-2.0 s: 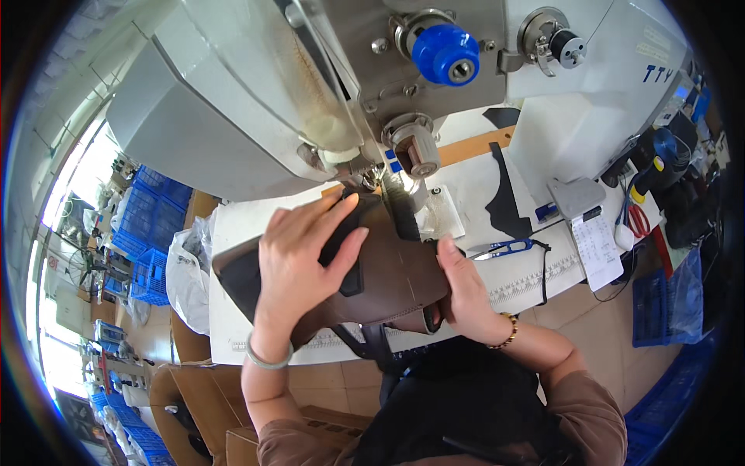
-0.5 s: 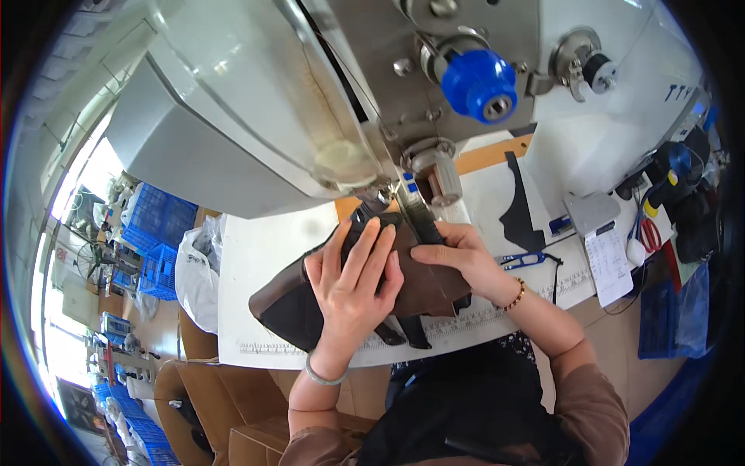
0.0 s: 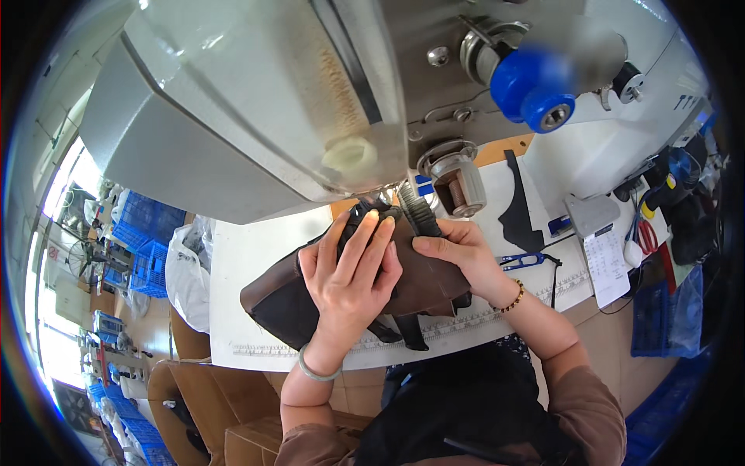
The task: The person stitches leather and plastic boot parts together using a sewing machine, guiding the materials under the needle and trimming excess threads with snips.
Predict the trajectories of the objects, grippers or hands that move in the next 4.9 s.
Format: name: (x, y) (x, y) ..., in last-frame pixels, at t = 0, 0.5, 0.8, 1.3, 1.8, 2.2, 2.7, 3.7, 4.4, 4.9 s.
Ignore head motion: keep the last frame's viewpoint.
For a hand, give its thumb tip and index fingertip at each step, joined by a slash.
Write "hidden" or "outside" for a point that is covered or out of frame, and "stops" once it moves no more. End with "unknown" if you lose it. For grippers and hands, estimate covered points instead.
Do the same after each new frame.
brown and black leather boot upper: (349, 280) (355, 273) (355, 276) (352, 276) (366, 274) (353, 273) (352, 272) (344, 268) stops
left hand: (381, 246)/(387, 225) (388, 263)/(385, 229) (383, 259)/(382, 230) (382, 257)/(385, 227) (389, 252)/(384, 223) (379, 246)/(377, 220) (381, 239)/(378, 214) (414, 281)/(385, 233) (421, 279)/(400, 230) (406, 265)/(398, 225)
right hand: (421, 243)/(406, 241) (418, 257)/(400, 234) (418, 263)/(400, 239) (420, 262)/(402, 245) (430, 234)/(415, 234) (427, 237)/(411, 236) (429, 239)/(413, 234) (441, 234)/(421, 239) (432, 286)/(417, 253) (429, 268)/(419, 257)

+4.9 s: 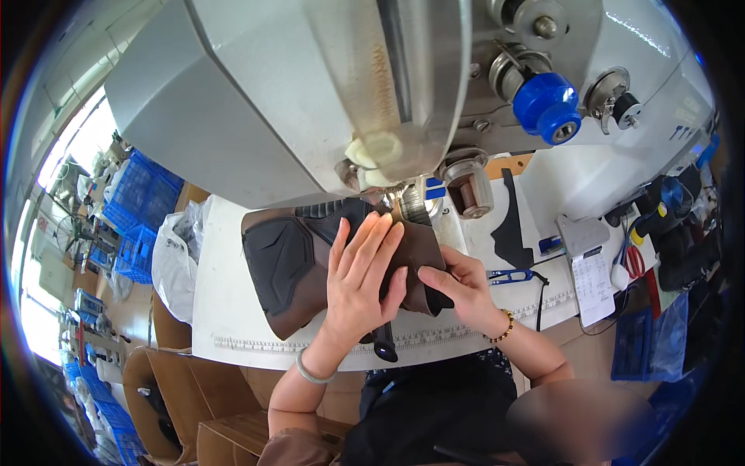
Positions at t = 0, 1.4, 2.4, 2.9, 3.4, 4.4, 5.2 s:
brown and black leather boot upper: (340, 263) (335, 234) (352, 222) (358, 226) (340, 220) (328, 252) (331, 255)
left hand: (401, 269)/(397, 228) (410, 280)/(402, 228) (369, 238)/(384, 225) (367, 240)/(379, 219) (363, 244)/(376, 218) (364, 255)/(362, 222) (379, 251)/(388, 232)
right hand: (423, 273)/(414, 262) (379, 270)/(382, 247) (447, 222)/(429, 203) (448, 213)/(431, 190) (447, 196)/(427, 181) (384, 270)/(389, 258) (400, 265)/(390, 264)

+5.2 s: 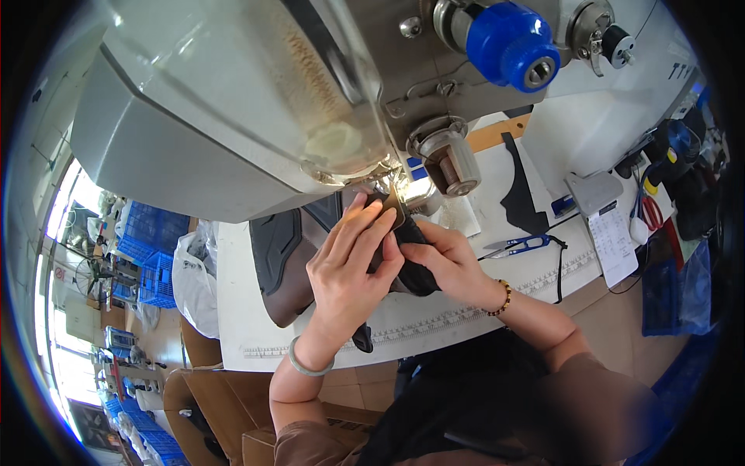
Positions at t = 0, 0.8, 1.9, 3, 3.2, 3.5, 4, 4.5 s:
brown and black leather boot upper: (335, 248) (334, 263) (331, 253) (345, 268) (354, 275) (360, 278) (362, 286) (401, 298)
left hand: (384, 236)/(389, 216) (389, 228)/(396, 213) (380, 213)/(377, 203) (398, 226)/(388, 203) (405, 225)/(381, 200) (407, 221)/(376, 190) (407, 231)/(372, 180) (421, 224)/(350, 189)
right hand: (407, 248)/(398, 248) (407, 275)/(418, 269) (397, 253)/(404, 250) (414, 220)/(421, 229) (418, 222)/(422, 227) (422, 210)/(424, 220) (436, 203)/(420, 206) (433, 190)/(433, 189)

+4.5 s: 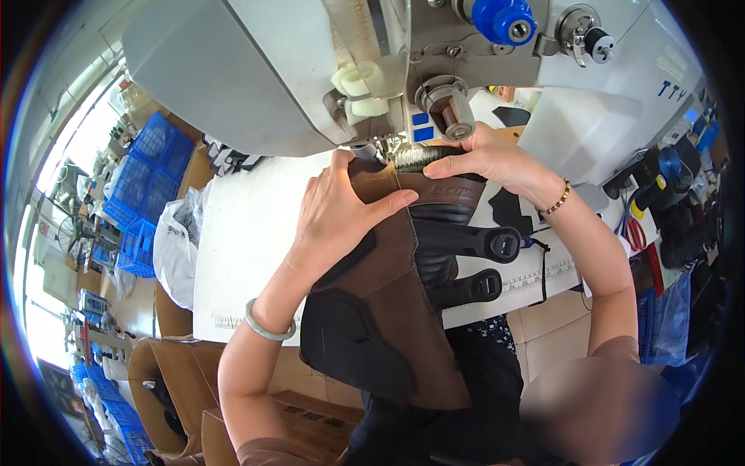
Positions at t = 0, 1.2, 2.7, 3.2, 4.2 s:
brown and black leather boot upper: (384, 274) (384, 260) (329, 229) (318, 219) (313, 226)
left hand: (413, 202)/(348, 164) (325, 190)/(293, 181) (409, 288)/(404, 246) (377, 263)/(393, 195) (368, 255)/(394, 208)
right hand: (428, 171)/(428, 173) (428, 159)/(430, 131) (404, 221)/(409, 221) (410, 203)/(396, 196) (399, 249)/(397, 257)

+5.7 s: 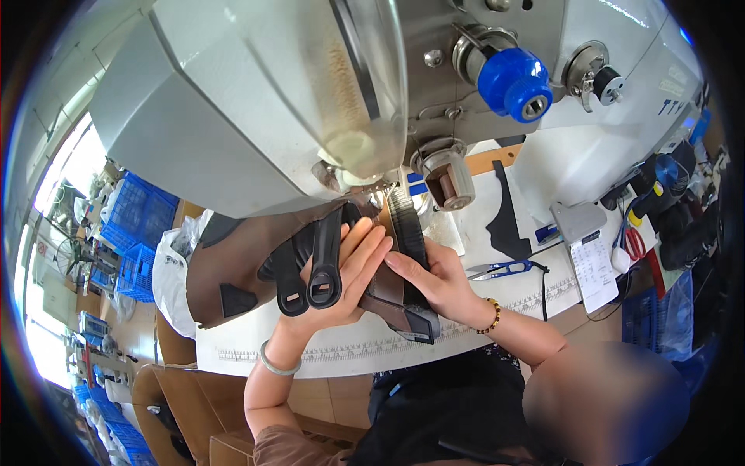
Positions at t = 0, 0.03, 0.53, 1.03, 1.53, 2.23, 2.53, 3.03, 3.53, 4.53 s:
brown and black leather boot upper: (309, 262) (310, 263) (313, 258) (323, 256) (311, 260) (310, 256) (308, 256) (312, 254) (322, 253) (315, 241)
left hand: (355, 284)/(384, 239) (355, 285)/(384, 242) (365, 278)/(386, 251) (372, 267)/(382, 242) (355, 283)/(383, 247) (354, 276)/(383, 234) (357, 273)/(382, 227) (357, 268)/(388, 229) (366, 258)/(384, 229) (360, 244)/(388, 226)
right hand: (394, 259)/(386, 251) (394, 258)/(386, 249) (396, 242)/(385, 242) (396, 289)/(404, 272) (400, 288)/(405, 278) (399, 273)/(400, 260) (399, 263)/(399, 254) (398, 253)/(399, 248) (422, 234)/(419, 255) (427, 166)/(425, 172)

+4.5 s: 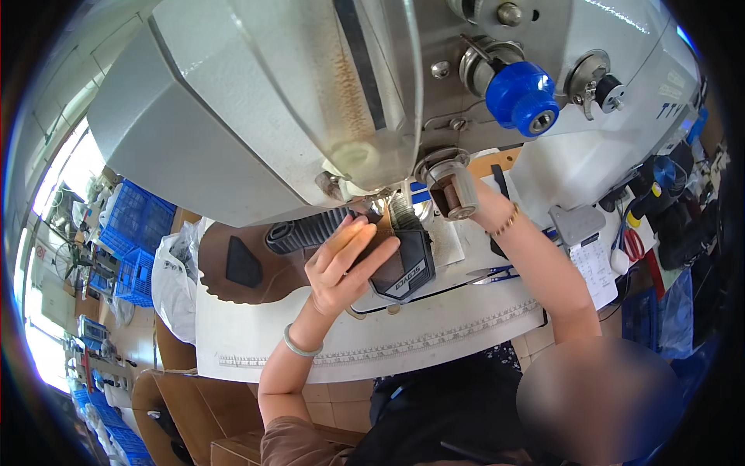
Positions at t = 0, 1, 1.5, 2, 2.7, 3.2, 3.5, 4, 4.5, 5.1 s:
brown and black leather boot upper: (314, 248) (315, 245) (325, 241) (329, 238) (355, 230) (357, 223) (354, 222) (352, 217) (348, 216) (343, 218)
left hand: (359, 251)/(387, 233) (354, 246)/(394, 226) (339, 273)/(339, 256) (385, 243)/(384, 234) (374, 229)/(379, 218) (382, 231)/(371, 210) (376, 230)/(371, 212) (367, 224)/(373, 211) (356, 214)/(365, 202) (310, 191)/(336, 189)
right hand: (424, 171)/(422, 177) (391, 185)/(384, 186) (400, 167)/(394, 167) (402, 164)/(392, 160) (426, 164)/(420, 166) (427, 167)/(415, 161) (425, 178)/(417, 179) (432, 173)/(423, 170) (431, 168)/(421, 170) (486, 260)/(486, 248)

